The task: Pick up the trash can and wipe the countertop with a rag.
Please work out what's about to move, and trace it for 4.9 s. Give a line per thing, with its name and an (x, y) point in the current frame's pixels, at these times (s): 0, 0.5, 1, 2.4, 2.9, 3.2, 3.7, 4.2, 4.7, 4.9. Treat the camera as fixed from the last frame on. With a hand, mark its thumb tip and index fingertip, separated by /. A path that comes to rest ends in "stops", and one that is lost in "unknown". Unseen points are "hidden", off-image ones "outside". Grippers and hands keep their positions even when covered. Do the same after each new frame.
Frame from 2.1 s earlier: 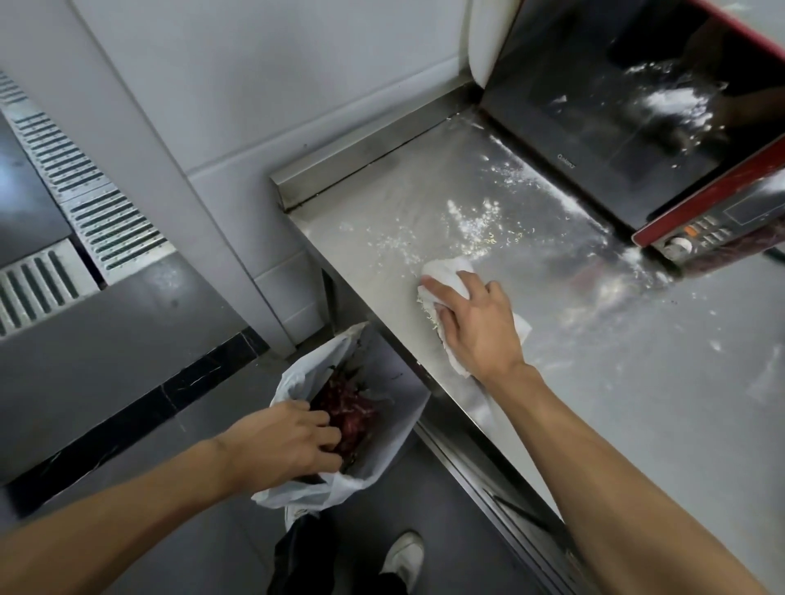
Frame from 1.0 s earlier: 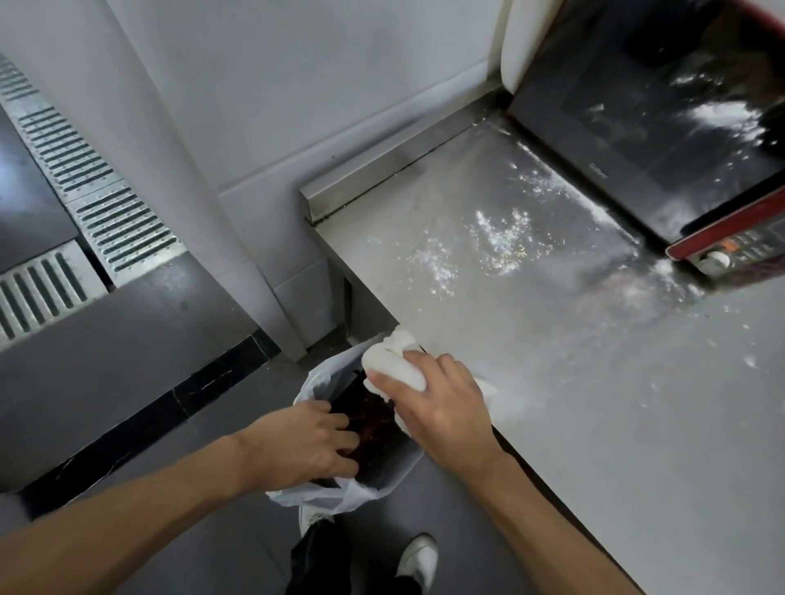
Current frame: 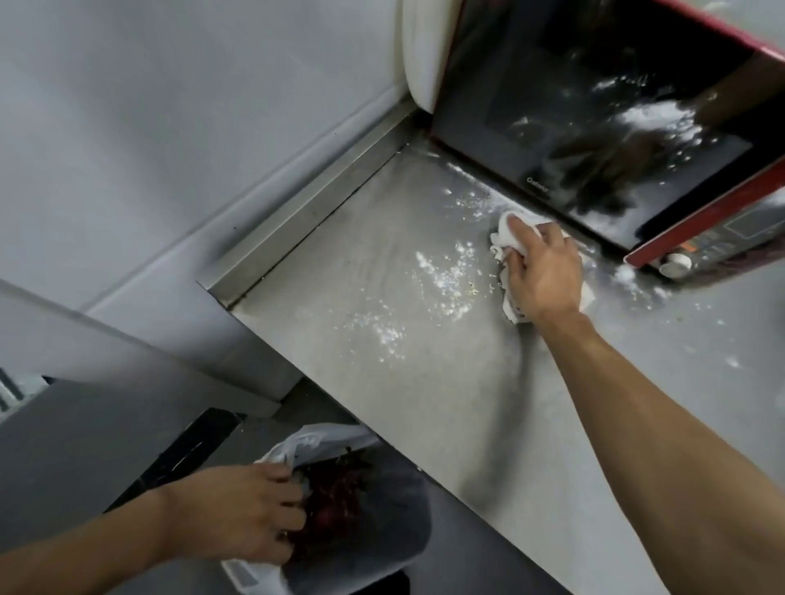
trash can with white bag liner: (343, 513) (326, 498) (316, 489) (293, 490) (314, 472) (316, 465) (295, 478) (265, 488) (246, 494) (253, 480)
white rag: (521, 260) (440, 279) (365, 357) (504, 371) (526, 250) (485, 224) (371, 262) (280, 408) (291, 455) (299, 423)
left hand: (273, 533)/(266, 547) (258, 499)/(259, 512) (248, 485)/(251, 502) (235, 499)/(225, 508) (212, 415)/(250, 412) (224, 409)/(269, 396) (224, 497)/(220, 504) (219, 494)/(222, 498) (207, 507)/(211, 517) (201, 496)/(205, 507)
right hand: (515, 253)/(515, 221) (443, 286)/(426, 261) (367, 376)/(349, 343) (511, 354)/(531, 319) (533, 230)/(557, 224) (487, 213)/(499, 195) (365, 264)/(351, 236) (281, 429)/(265, 390) (290, 474)/(291, 435) (314, 416)/(328, 377)

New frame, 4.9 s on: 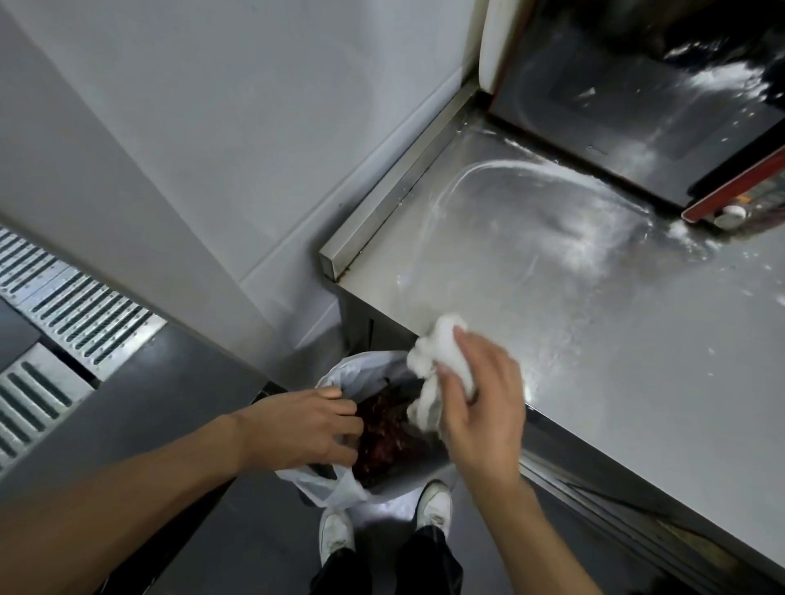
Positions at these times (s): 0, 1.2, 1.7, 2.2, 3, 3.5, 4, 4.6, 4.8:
trash can with white bag liner: (378, 432) hidden hidden (622, 570) (594, 580) (583, 584) (583, 567) (593, 582) outside
white rag: (438, 368) (531, 433) (774, 578) outside outside outside outside outside outside
right hand: (450, 362)/(461, 326) (465, 446)/(457, 400) (625, 554)/(640, 507) outside (680, 509)/(683, 462) (725, 538)/(736, 493) outside outside outside

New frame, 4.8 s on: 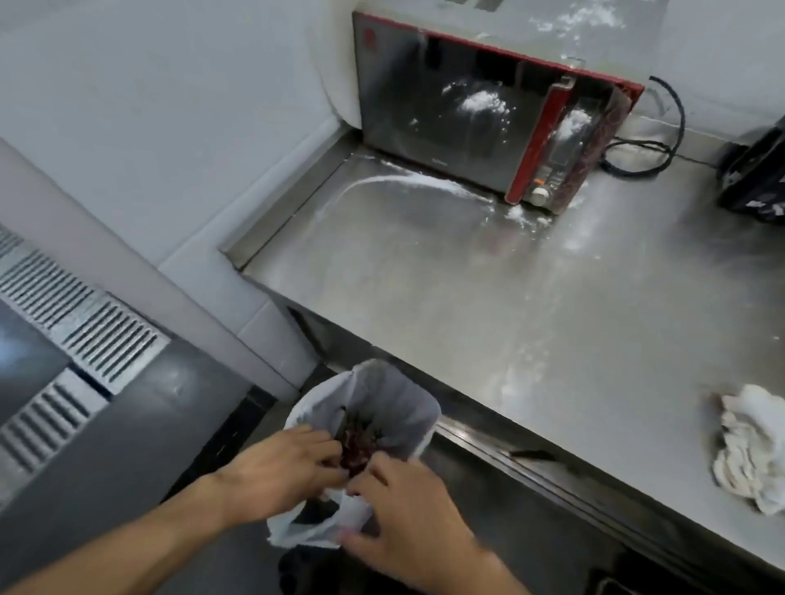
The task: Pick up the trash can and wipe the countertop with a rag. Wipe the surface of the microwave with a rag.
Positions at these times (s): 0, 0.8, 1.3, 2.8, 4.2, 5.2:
trash can with white bag liner: (362, 442) (45, 573) (2, 455) (256, 307) outside hidden
left hand: (326, 488)/(336, 488) outside outside (204, 315)/(209, 317) outside outside
right hand: (339, 529)/(353, 497) outside (48, 477)/(2, 464) (231, 332)/(228, 326) outside outside

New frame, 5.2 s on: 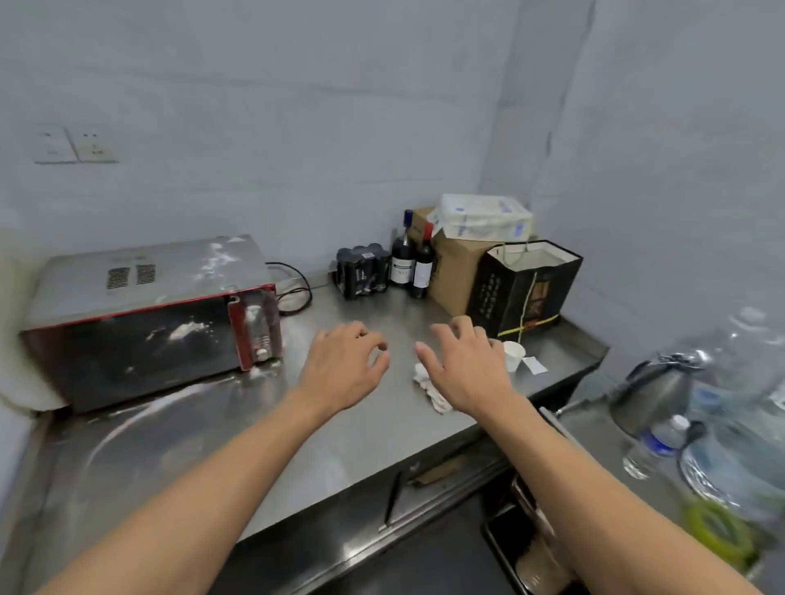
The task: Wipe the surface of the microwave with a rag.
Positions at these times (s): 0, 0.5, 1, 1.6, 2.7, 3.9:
white rag: (432, 388) (432, 388) (439, 395) (438, 369) (271, 289) (204, 438)
left hand: (389, 350)/(384, 349) (430, 354)/(426, 356) (433, 357)/(434, 353) (424, 345)/(421, 347) (239, 259)/(240, 253) (175, 434)/(175, 429)
right hand: (422, 342)/(437, 329) (474, 346)/(478, 336) (459, 379)/(462, 377) (455, 345)/(457, 346) (286, 240)/(285, 247) (181, 439)/(176, 421)

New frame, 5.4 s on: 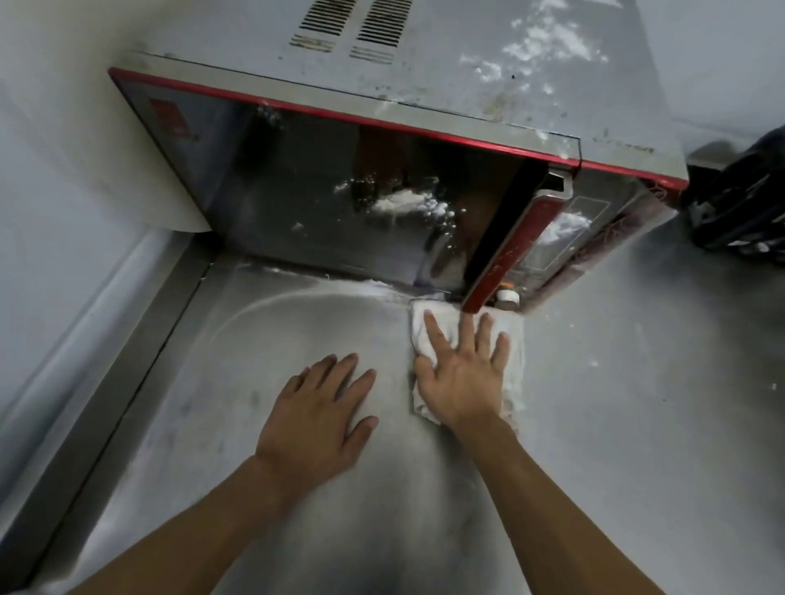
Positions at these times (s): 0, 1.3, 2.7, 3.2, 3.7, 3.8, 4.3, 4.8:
white rag: (469, 358) (338, 325) (254, 355) (252, 362) (291, 306) (308, 332) (314, 314) (478, 361)
left hand: (372, 417)/(365, 374) (302, 441)/(306, 395) (300, 350)/(294, 306) (302, 395)/(272, 335) (332, 307)/(327, 272) (341, 356)/(351, 316) (351, 320)/(346, 285) (510, 431)/(515, 379)
right hand: (422, 352)/(432, 312) (315, 333)/(316, 297) (362, 398)/(382, 346) (366, 398)/(384, 347) (366, 398)/(382, 347) (368, 399)/(384, 352) (374, 391)/(394, 341) (492, 392)/(491, 360)

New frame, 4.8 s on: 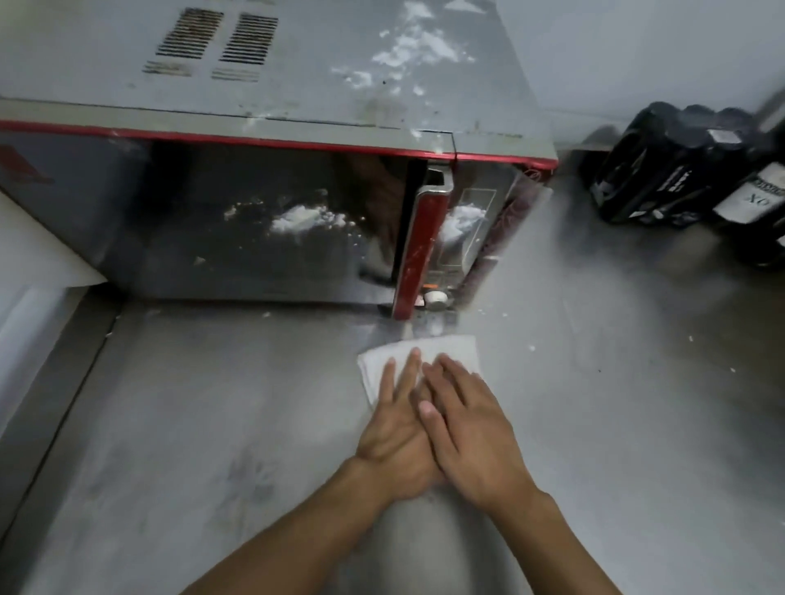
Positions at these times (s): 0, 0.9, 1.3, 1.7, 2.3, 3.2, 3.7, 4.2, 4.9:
white rag: (417, 368) (524, 302) (509, 260) (529, 336) (530, 413) (524, 443) (498, 431) (534, 404) (642, 222)
left hand: (460, 432)/(458, 379) (476, 400)/(465, 365) (479, 391)/(471, 363) (475, 363)/(468, 367) (489, 378)/(483, 370) (483, 403)/(481, 371) (478, 449)/(475, 423) (516, 411)/(532, 363) (528, 168)/(588, 98)
right hand: (431, 397)/(430, 364) (486, 311)/(491, 273) (471, 262)/(467, 235) (500, 376)/(477, 347) (539, 354)/(540, 351) (540, 401)/(528, 362) (506, 458)/(500, 419) (536, 427)/(522, 375) (572, 201)/(608, 44)

